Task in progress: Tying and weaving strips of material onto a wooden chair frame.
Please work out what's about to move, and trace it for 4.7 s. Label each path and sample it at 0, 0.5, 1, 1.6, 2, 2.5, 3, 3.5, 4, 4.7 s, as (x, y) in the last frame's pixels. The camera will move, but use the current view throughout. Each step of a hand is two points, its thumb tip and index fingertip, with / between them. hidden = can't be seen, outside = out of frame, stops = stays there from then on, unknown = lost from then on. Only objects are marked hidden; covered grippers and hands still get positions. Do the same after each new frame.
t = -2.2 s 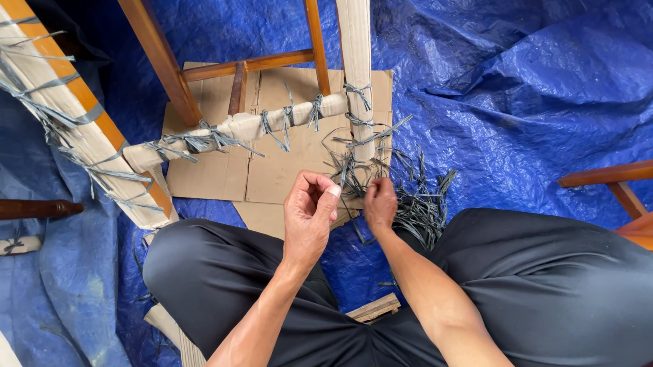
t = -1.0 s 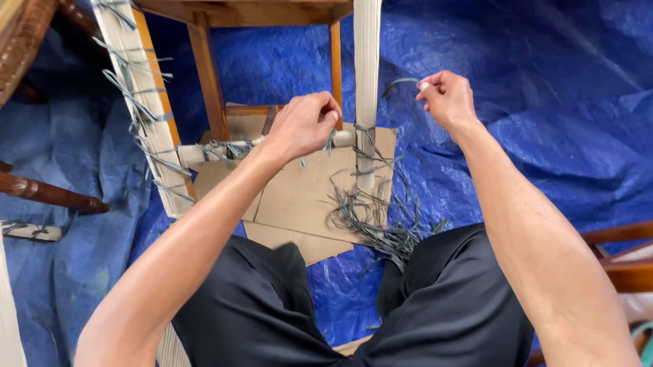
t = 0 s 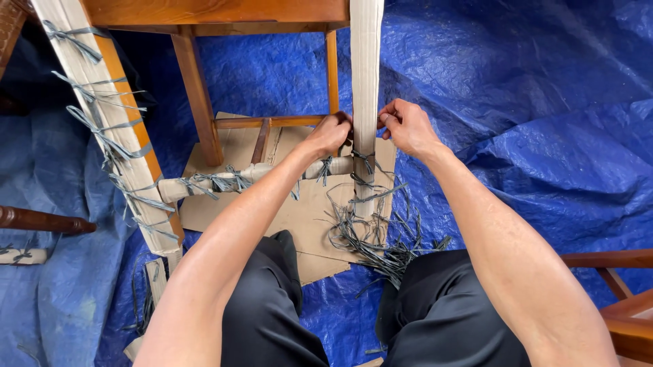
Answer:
gray plastic tying strip: (380, 122) (363, 120) (370, 118) (367, 126) (362, 122) (361, 129) (367, 125) (367, 119) stops
left hand: (350, 123)/(356, 123) (335, 121)/(328, 122) (361, 127)/(347, 125) (392, 131)/(382, 123) (340, 92)/(353, 98) (361, 121)/(356, 134) (357, 119)/(354, 128) (341, 119)/(337, 123) (358, 131)/(348, 129) (360, 119)/(363, 111)
right hand: (385, 116)/(382, 118) (403, 116)/(392, 113) (378, 121)/(374, 117) (369, 132)/(364, 123) (363, 131)/(356, 130) (370, 132)/(370, 125) (370, 127)/(377, 124) (392, 116)/(394, 122) (365, 107)/(368, 112) (365, 120)/(366, 117)

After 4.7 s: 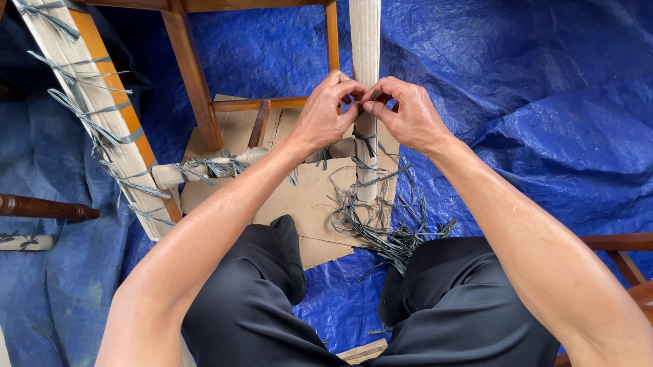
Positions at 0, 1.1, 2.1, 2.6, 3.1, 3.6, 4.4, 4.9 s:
gray plastic tying strip: hidden hidden hidden hidden hidden (399, 178) (388, 63) (385, 65)
left hand: (361, 103)/(364, 94) (364, 93)/(364, 98) (343, 83)/(340, 90) (335, 91)/(334, 91) (321, 92)/(322, 91) (308, 91)/(309, 88) (342, 79)/(353, 43) (351, 69)/(359, 63)
right hand: (366, 104)/(367, 100) (369, 104)/(374, 98) (384, 110)/(388, 110) (422, 135)/(425, 133) (368, 211)/(371, 208) (407, 171)/(406, 169) (374, 66)/(368, 62) (375, 67)/(373, 63)

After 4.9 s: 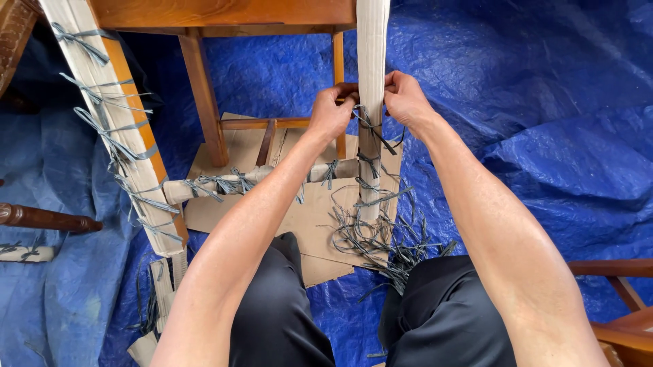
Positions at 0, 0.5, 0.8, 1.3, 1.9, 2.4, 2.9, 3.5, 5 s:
gray plastic tying strip: (387, 90) (380, 87) (381, 83) (380, 87) (375, 77) (376, 85) (372, 90) (372, 87) (382, 89)
left hand: (355, 93)/(362, 88) (337, 82)/(343, 82) (316, 75)/(323, 75) (329, 80)/(335, 83) (372, 90)/(371, 91) (376, 81)/(381, 75) (370, 92)/(361, 96) (367, 84)/(369, 90) (375, 198)/(397, 192)
right hand: (377, 91)/(375, 88) (384, 93)/(385, 95) (407, 91)/(402, 89) (395, 89)/(387, 89) (380, 81)/(380, 81) (373, 91)/(372, 87) (376, 94)/(382, 87) (375, 94)/(385, 90) (387, 100)/(395, 100)

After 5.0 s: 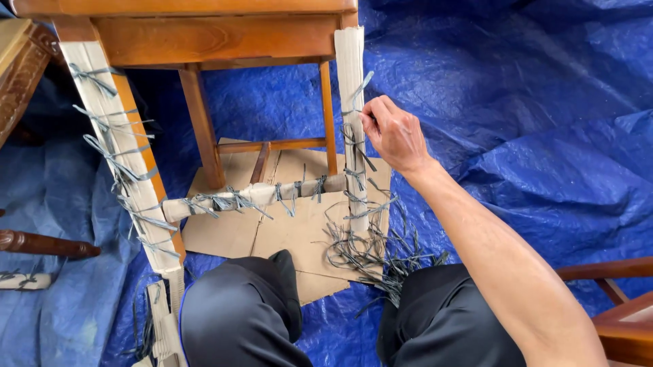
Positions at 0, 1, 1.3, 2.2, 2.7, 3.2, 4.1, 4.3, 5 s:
gray plastic tying strip: (355, 105) (345, 106) (348, 107) (347, 107) (342, 97) (353, 96) (349, 99) stops
left hand: (343, 206)/(365, 200) (339, 92)/(345, 105) (323, 88)/(336, 98) (336, 99)/(337, 112) (350, 87)/(345, 95) (352, 98)/(352, 89) (354, 104)/(349, 101) (351, 103)/(348, 100) (355, 103)/(349, 107)
right hand: (360, 115)/(367, 115) (365, 114)/(371, 112) (370, 113)/(377, 114) (360, 94)/(365, 95) (355, 105)/(355, 98) (358, 95)/(358, 98) (359, 95)/(363, 94) (357, 103)/(359, 97) (361, 104)/(360, 108)

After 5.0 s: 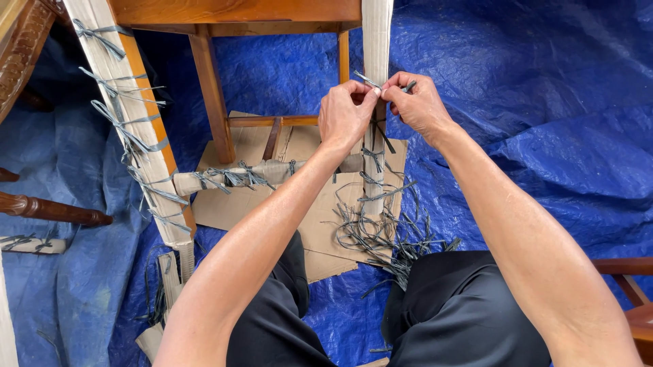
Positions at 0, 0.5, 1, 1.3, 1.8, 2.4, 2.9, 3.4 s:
gray plastic tying strip: hidden hidden hidden hidden hidden hidden (417, 190) (430, 71)
left hand: (377, 89)/(370, 93) (375, 93)/(368, 94) (370, 99)/(362, 100) (362, 101)/(356, 101) (357, 97)/(348, 94) (329, 94)/(326, 89) (322, 103)/(319, 98) (348, 74)/(351, 53)
right hand: (383, 90)/(382, 95) (376, 83)/(384, 88) (390, 77)/(397, 84) (401, 75)/(406, 84) (415, 121)/(421, 123) (394, 211)/(408, 207) (420, 194)/(420, 200) (428, 65)/(422, 66)

